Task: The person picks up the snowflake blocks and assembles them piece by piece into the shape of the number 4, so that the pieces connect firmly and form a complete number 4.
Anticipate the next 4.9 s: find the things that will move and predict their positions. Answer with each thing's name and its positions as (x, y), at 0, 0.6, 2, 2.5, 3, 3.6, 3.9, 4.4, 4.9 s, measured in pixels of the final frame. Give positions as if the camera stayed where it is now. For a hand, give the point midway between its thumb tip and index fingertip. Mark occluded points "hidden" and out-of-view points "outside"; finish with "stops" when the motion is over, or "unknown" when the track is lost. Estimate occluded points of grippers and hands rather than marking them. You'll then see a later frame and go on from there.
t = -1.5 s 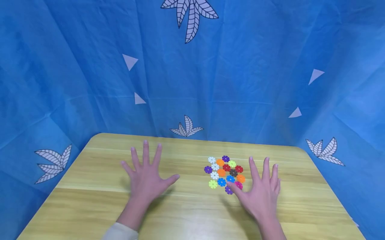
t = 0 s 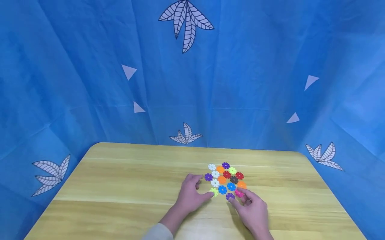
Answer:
yellow-green snowflake block: (214, 191) (214, 191) (214, 191) (214, 191) (214, 191) (211, 189) (208, 188) (205, 189) (201, 188)
purple snowflake block: (230, 197) (230, 197) (230, 197) (230, 198) (230, 198) (230, 198) (229, 197) (224, 195) (216, 191)
left hand: (210, 183) (214, 187) (215, 190) (216, 190) (214, 189) (211, 186) (208, 187) (204, 187) (200, 186)
right hand: (233, 192) (232, 194) (230, 196) (232, 197) (231, 199) (231, 200) (231, 199) (227, 197) (219, 194)

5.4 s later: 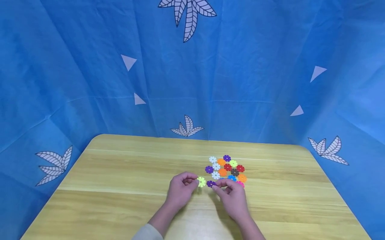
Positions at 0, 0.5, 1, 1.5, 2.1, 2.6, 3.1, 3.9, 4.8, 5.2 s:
yellow-green snowflake block: (202, 182) (200, 182) (199, 184) (199, 184) (195, 184) (196, 185) (194, 183) stops
purple snowflake block: (211, 184) (207, 184) (205, 184) (205, 185) (203, 184) (204, 184) (203, 183) stops
right hand: (214, 185) (210, 185) (209, 185) (208, 185) (207, 185) (207, 184) (212, 184) (222, 182) stops

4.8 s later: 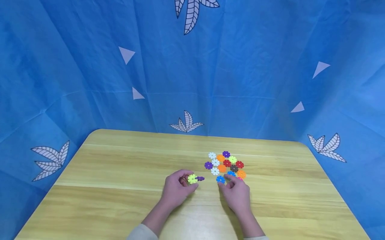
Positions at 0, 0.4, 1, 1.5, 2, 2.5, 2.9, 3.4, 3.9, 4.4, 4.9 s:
blue snowflake block: (221, 179) (220, 180) (219, 181) (217, 181) (215, 181) (211, 181) (209, 182) (208, 183) (206, 182) stops
right hand: (222, 178) (221, 179) (220, 181) (219, 184) (218, 183) (214, 183) (213, 182) (212, 181) (209, 181) stops

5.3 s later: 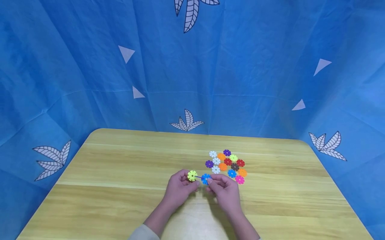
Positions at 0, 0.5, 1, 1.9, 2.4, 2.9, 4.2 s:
yellow-green snowflake block: (192, 175) (193, 175) (191, 176) (187, 171) stops
purple snowflake block: (199, 177) (200, 177) (198, 177) (194, 174) stops
blue snowflake block: (206, 179) (206, 178) (204, 178) (200, 174) stops
right hand: (210, 179) (210, 177) (208, 177) (218, 178) (231, 178) (240, 179) (240, 181)

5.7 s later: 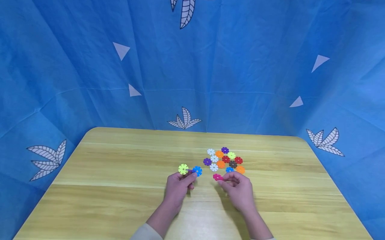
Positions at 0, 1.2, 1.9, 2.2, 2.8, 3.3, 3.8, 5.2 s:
pink snowflake block: (218, 177) (206, 175) (206, 176) (206, 177) (205, 177) (205, 179) (205, 178) (202, 173)
right hand: (221, 180) (209, 178) (209, 176) (209, 177) (207, 177) (206, 179) (206, 177) (224, 172)

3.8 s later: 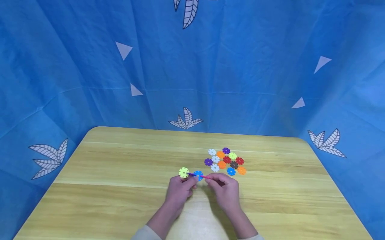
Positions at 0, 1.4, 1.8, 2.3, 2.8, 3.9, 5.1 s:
blue snowflake block: (231, 171) (231, 171) (231, 171) (231, 172) (229, 173) (229, 175) (220, 177)
right hand: (207, 177) (225, 172) (228, 171) (229, 173) (229, 173) (230, 175) (222, 179)

